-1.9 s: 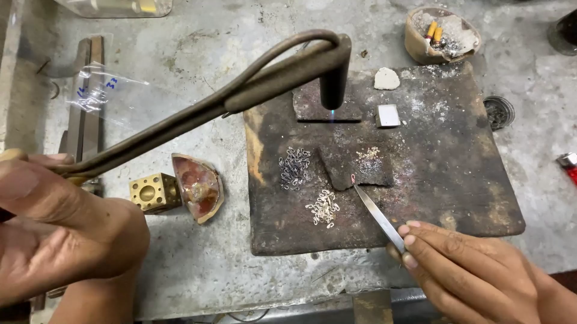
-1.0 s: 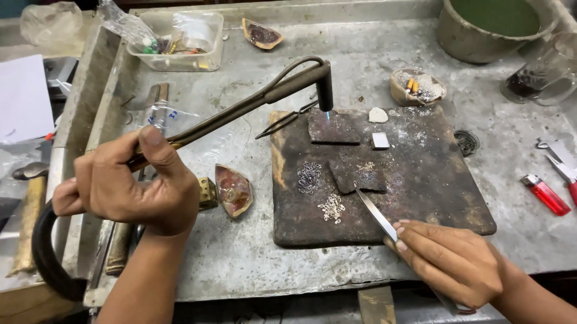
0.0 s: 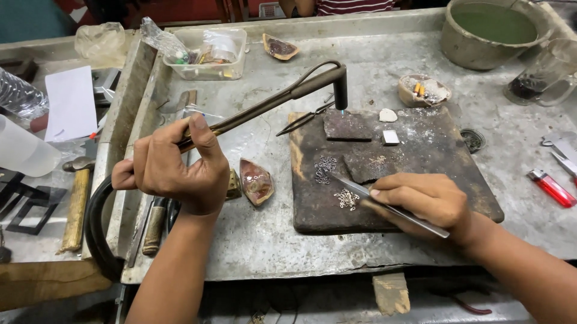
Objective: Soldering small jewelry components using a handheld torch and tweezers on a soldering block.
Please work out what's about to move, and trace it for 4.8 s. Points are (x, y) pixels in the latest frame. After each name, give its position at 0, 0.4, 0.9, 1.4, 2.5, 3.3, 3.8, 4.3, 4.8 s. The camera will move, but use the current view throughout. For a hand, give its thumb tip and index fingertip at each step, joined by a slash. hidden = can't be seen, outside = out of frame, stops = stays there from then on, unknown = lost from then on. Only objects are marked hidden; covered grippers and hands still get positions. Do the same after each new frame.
handheld gas torch: (252, 112) (254, 114) (263, 123) (267, 122) (269, 122) (289, 150) (291, 165) (295, 161) (296, 157)
long steel tweezers: (383, 202) (430, 171) (432, 180) (430, 182) (430, 174) (448, 161) (462, 156) (468, 116) (456, 127)
left hand: (192, 119)/(195, 127) (193, 116)/(197, 128) (204, 119)/(207, 133) (206, 117)/(208, 133) (210, 117)/(211, 132) (229, 141)/(225, 147) (228, 149)/(223, 165) (236, 149)/(232, 163) (235, 143)/(228, 149)
right hand: (366, 208)/(380, 201) (415, 176)/(416, 168) (409, 184)/(414, 177) (406, 185)/(411, 182) (407, 180)/(413, 174) (437, 160)/(444, 158) (454, 156)/(456, 152) (457, 125)/(455, 118) (437, 139)/(434, 131)

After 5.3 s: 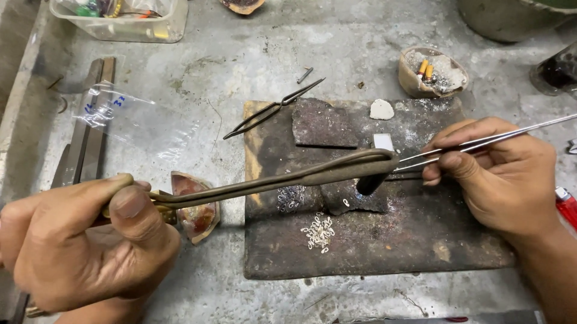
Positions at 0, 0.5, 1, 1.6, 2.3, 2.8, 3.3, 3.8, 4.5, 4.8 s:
handheld gas torch: (239, 189) (245, 195) (251, 205) (253, 206) (241, 196) (206, 168) (210, 170) (262, 210) (264, 216) (263, 214)
long steel tweezers: (471, 147) (471, 155) (467, 161) (469, 161) (511, 178) (485, 193) (483, 197) (488, 183) (485, 174) (484, 175)
left hand: (127, 180)/(125, 182) (138, 191)/(138, 194) (142, 201)/(139, 195) (145, 206)/(141, 199) (118, 199)/(121, 199) (69, 190)/(89, 193) (71, 187)/(89, 190) (163, 213)/(156, 198) (164, 213)/(148, 208) (165, 217)/(149, 207)
right hand: (443, 157)/(443, 147) (453, 169)/(449, 157) (443, 175)/(440, 163) (444, 175)/(441, 163) (486, 196)/(479, 181) (462, 209)/(457, 197) (458, 212)/(458, 201) (462, 192)/(463, 180) (461, 185)/(460, 180) (460, 186)/(461, 179)

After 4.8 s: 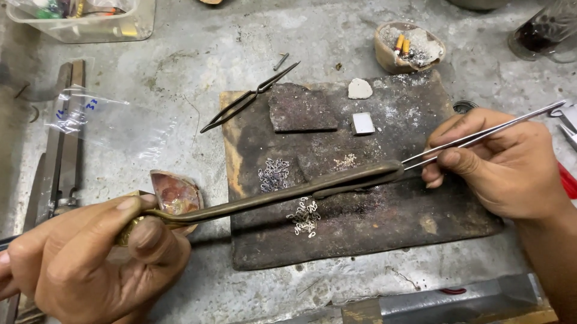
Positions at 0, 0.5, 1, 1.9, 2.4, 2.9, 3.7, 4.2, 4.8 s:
left hand: (141, 214)/(124, 205) (140, 215)/(124, 199) (139, 217)/(124, 198) (139, 217)/(126, 199) (128, 214)/(122, 201) (133, 210)/(118, 199) stops

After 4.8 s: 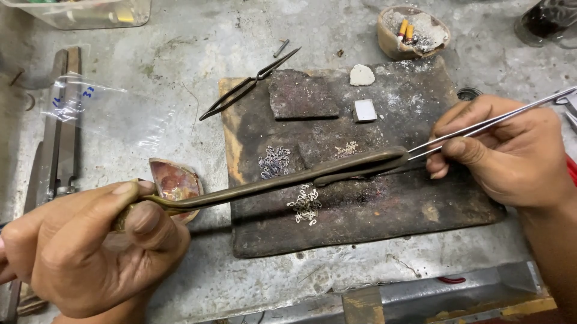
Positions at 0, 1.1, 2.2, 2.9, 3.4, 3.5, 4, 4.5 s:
handheld gas torch: (247, 190) (247, 189) (218, 175) (215, 176) (231, 185) stops
long steel tweezers: (471, 131) (483, 110) (470, 69) (453, 92) (440, 105) stops
left hand: (136, 197)/(125, 182) (133, 199)/(117, 181) (66, 182)/(68, 180) (94, 174)/(108, 189) (117, 188)/(105, 184) (117, 187)/(103, 183) (107, 201)/(94, 192) (108, 203)/(97, 191)
right hand: (448, 148)/(448, 138) (459, 118)/(451, 119) (436, 69)/(439, 79) (436, 90)/(438, 104) (416, 115)/(417, 120) (415, 116)/(418, 120) (414, 115)/(413, 121) (413, 115)/(413, 122)

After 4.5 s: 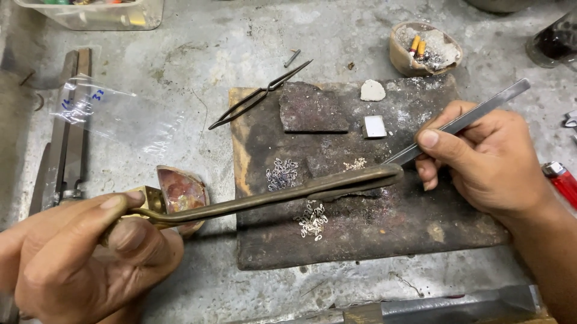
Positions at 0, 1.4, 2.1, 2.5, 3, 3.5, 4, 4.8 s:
handheld gas torch: (242, 203) (207, 175) (219, 202) (222, 202) (223, 201) (218, 197) (219, 197) (227, 201)
long steel tweezers: (447, 131) (499, 207) (389, 254) stops
left hand: (120, 220)/(109, 206) (57, 192)/(62, 194) (80, 212)/(72, 203) (91, 202)/(96, 199) (93, 203)/(95, 197) (82, 205)/(88, 189) (87, 203)/(93, 196) (77, 212)/(81, 200)
right hand: (422, 137)/(423, 144) (470, 213)/(460, 192) (427, 278)/(397, 255) (435, 277)/(402, 255) (442, 268)/(406, 246) (440, 256)/(403, 238) (436, 273)/(402, 248) (434, 278)/(404, 247)

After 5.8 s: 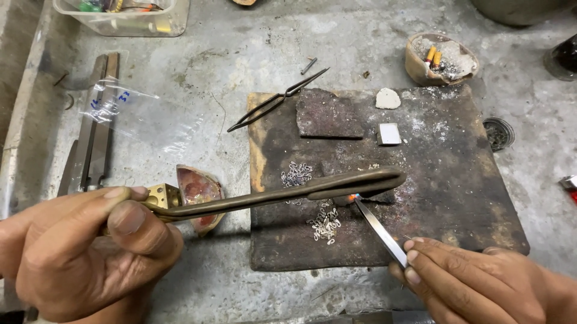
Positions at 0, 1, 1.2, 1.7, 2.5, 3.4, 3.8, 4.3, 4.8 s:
handheld gas torch: (245, 201) (245, 202) (245, 202) (245, 202) (246, 202) (239, 191) (197, 143) (163, 127) (157, 127)
left hand: (116, 204)/(110, 198) (116, 200)/(111, 197) (117, 202)/(110, 203) (117, 203)/(110, 201) (117, 200)/(112, 195) (112, 187)/(136, 192) (42, 166)/(77, 167) outside/(52, 166) (6, 166)/(38, 167)
right hand: (437, 288)/(416, 263) (427, 287)/(413, 263) (421, 285)/(413, 268) (417, 283)/(412, 269) (419, 280)/(415, 266) (424, 283)/(414, 263) (430, 286)/(415, 259) (424, 290)/(415, 267) (440, 293)/(407, 266)

